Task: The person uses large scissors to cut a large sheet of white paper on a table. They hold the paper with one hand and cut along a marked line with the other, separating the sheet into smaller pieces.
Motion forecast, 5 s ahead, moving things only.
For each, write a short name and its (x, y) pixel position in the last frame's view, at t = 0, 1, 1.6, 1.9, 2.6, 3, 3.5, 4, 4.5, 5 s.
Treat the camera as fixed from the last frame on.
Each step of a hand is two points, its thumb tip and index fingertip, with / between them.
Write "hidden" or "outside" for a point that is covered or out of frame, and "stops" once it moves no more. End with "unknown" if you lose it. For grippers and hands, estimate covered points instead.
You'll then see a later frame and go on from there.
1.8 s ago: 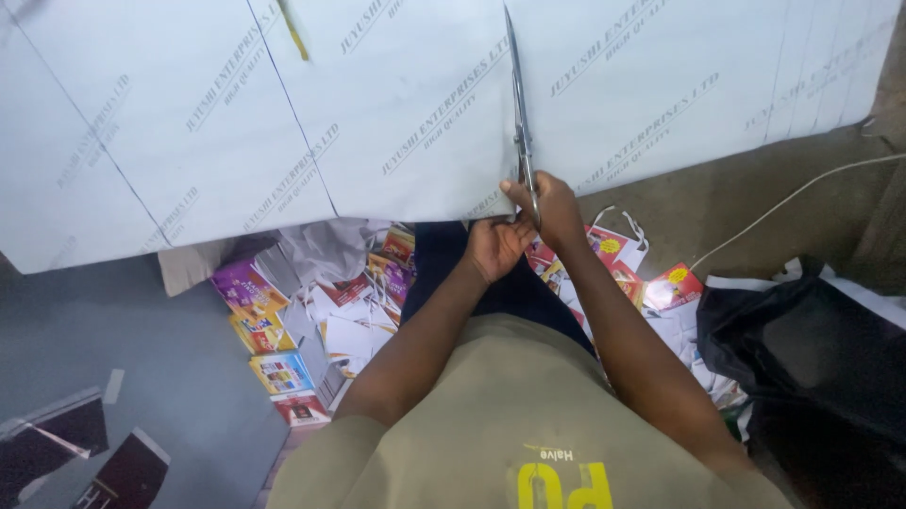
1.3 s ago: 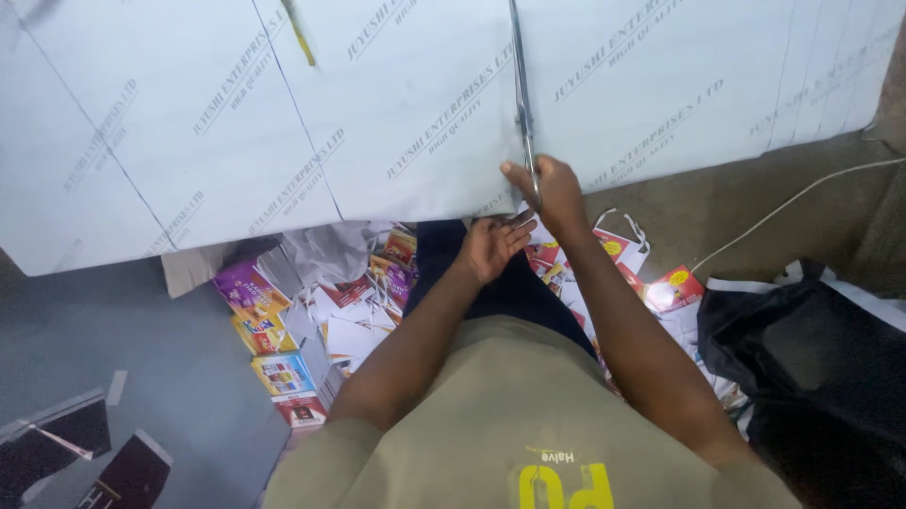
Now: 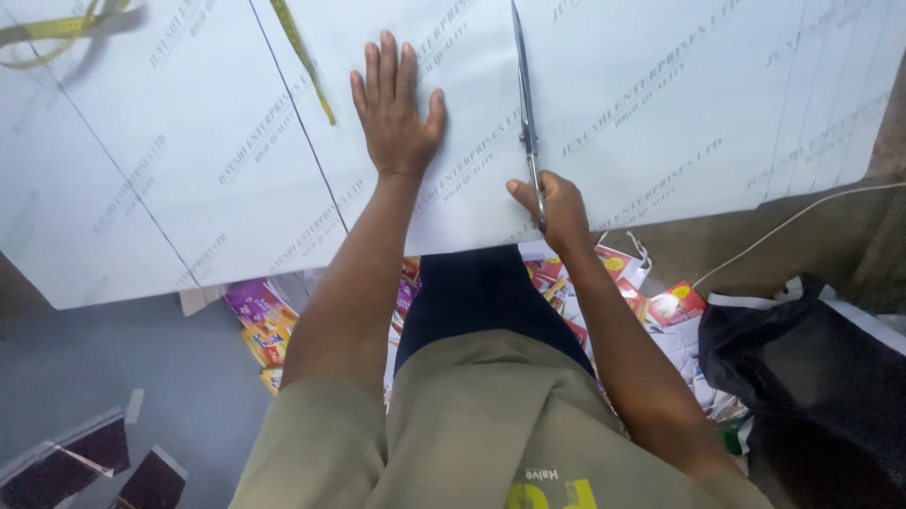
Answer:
large metal scissors: (528, 136) (523, 94) (517, 48) outside outside outside outside outside outside outside
right hand: (509, 182)/(537, 203) (501, 144)/(527, 168) (493, 101)/(517, 129) (486, 55)/(513, 90) (477, 1)/(507, 43) outside outside outside outside outside

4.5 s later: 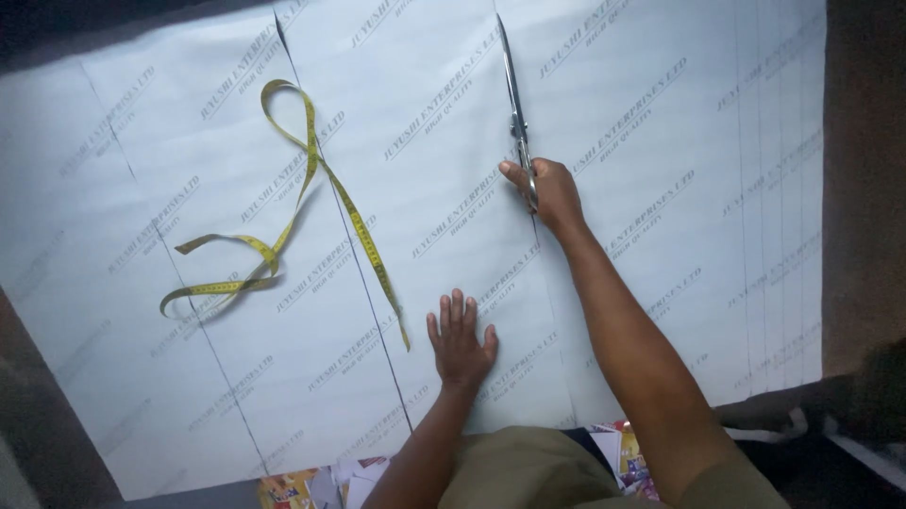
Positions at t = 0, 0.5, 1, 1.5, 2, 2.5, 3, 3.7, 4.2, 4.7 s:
large metal scissors: (518, 127) (510, 76) (507, 55) (506, 57) (575, 355) (707, 481) (876, 448) (841, 472) (811, 479) (755, 434)
large white printed paper sheet: (439, 226) (439, 226) (439, 226) (439, 226) (439, 226) (439, 226) (439, 226) (567, 347) (587, 364) (608, 374)
left hand: (491, 329)/(473, 300) (491, 329)/(473, 300) (491, 329)/(473, 299) (492, 330)/(474, 301) (489, 338)/(472, 311) (535, 355)/(512, 331) (710, 419)/(700, 408) (688, 358)/(702, 354) (736, 405)/(751, 403) (753, 414)/(766, 420)
right hand: (501, 162)/(521, 191) (493, 110)/(513, 141) (487, 93)/(509, 124) (483, 105)/(508, 134) (568, 389)/(587, 400) outside (883, 474)/(870, 459) outside outside (756, 477)/(754, 472)

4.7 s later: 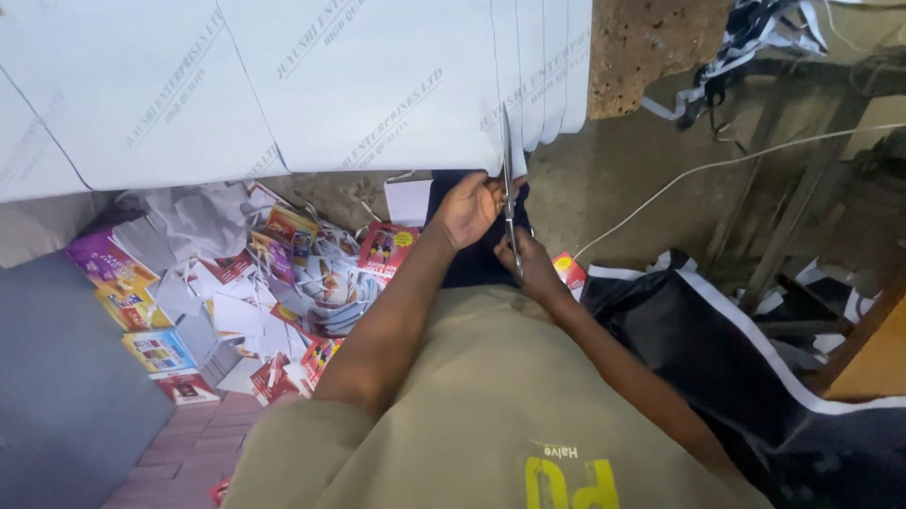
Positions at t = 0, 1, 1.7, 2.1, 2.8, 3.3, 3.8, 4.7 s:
large metal scissors: (510, 206) (508, 202) (503, 164) (500, 139) (498, 101) (496, 90) (493, 44) outside
large white printed paper sheet: (290, 88) (294, 92) (295, 85) (289, 81) (280, 76) (272, 65) (263, 55) (255, 40)
right hand: (496, 248)/(502, 247) (495, 233)/(506, 248) (485, 201)/(497, 214) (483, 183)/(495, 198) (480, 145)/(496, 163) (475, 137)/(492, 159) (471, 97)/(491, 125) (466, 51)/(486, 79)

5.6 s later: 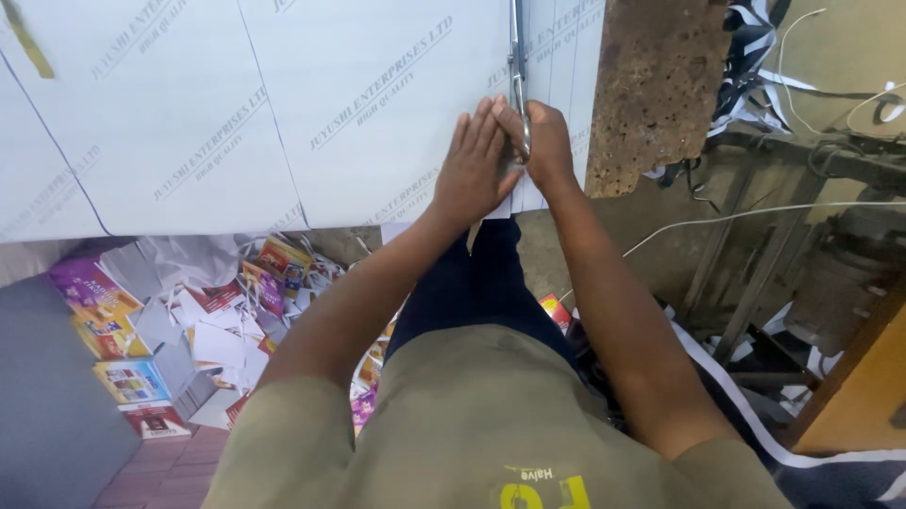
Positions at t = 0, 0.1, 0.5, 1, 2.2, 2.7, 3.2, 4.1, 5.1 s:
large metal scissors: (517, 65) (517, 66) (516, 48) (513, 5) outside outside outside outside outside
left hand: (523, 169)/(506, 114) (527, 179)/(514, 126) (529, 194)/(523, 152) (527, 192)/(531, 149) (522, 188)/(528, 145) (520, 187)/(527, 145) stops
right hand: (494, 102)/(510, 132) (497, 101)/(510, 133) (492, 95)/(513, 123) (491, 54)/(508, 88) outside outside outside outside outside

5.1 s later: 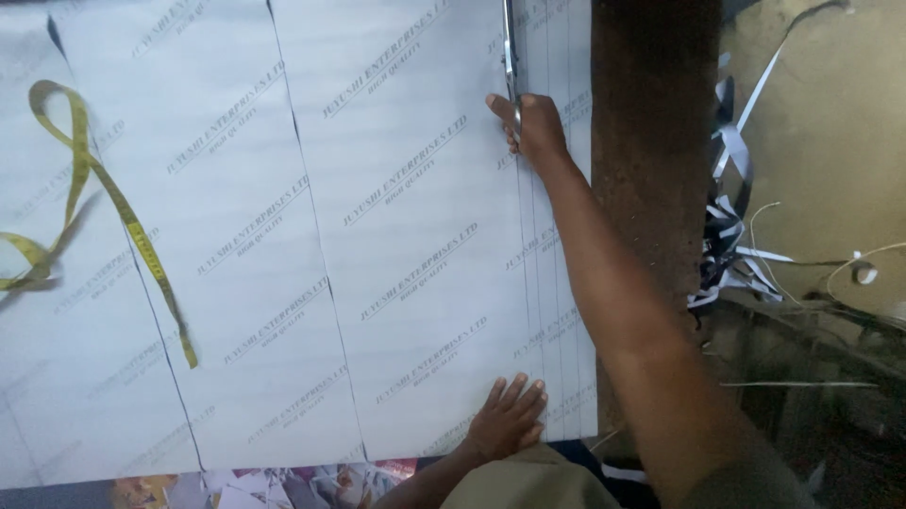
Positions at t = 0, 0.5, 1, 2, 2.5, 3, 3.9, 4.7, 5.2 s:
large metal scissors: (510, 64) (540, 274) (625, 459) outside (576, 471) (577, 479) (574, 452) (568, 417) (565, 393)
narrow lined white paper strip: hidden hidden (576, 340) (569, 367) (572, 375) (570, 372) (568, 364) (564, 352) (563, 344)
left hand: (542, 427)/(545, 398) (548, 425)/(552, 398) (560, 433)/(554, 410) (574, 464)/(568, 450) (571, 469)/(570, 464) (570, 471)/(570, 466) (561, 463)/(563, 470) (562, 463)/(560, 458) (562, 466)/(558, 457)
right hand: (486, 97)/(513, 123) (530, 316)/(540, 329) outside/(636, 501) outside outside/(573, 508) outside (563, 493)/(573, 499) (552, 451)/(569, 465) (546, 432)/(557, 445)

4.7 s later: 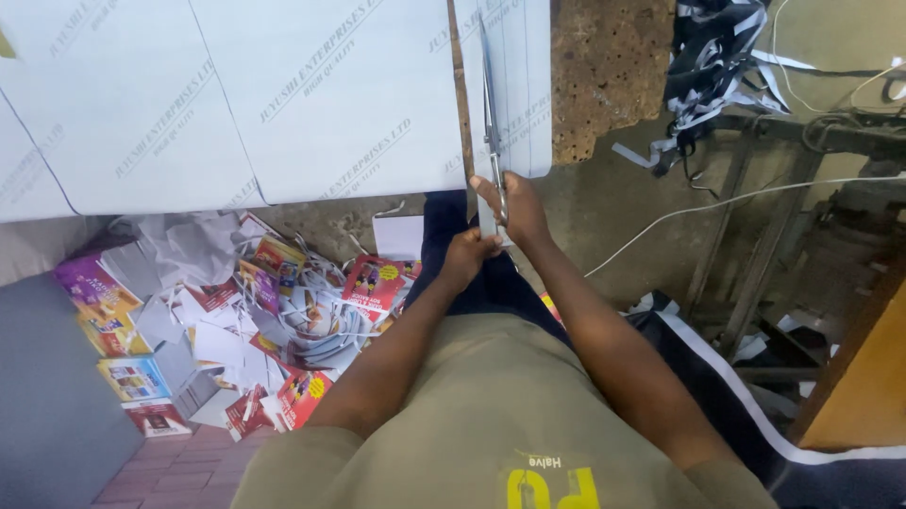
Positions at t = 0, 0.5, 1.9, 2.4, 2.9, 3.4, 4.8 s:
large metal scissors: (493, 134) (485, 89) outside outside outside outside outside
narrow lined white paper strip: (510, 106) (509, 97) (507, 65) (508, 62) (505, 42) (504, 19) (505, 1)
right hand: (472, 177)/(493, 198) (460, 142)/(476, 166) outside/(470, 24) outside outside outside outside

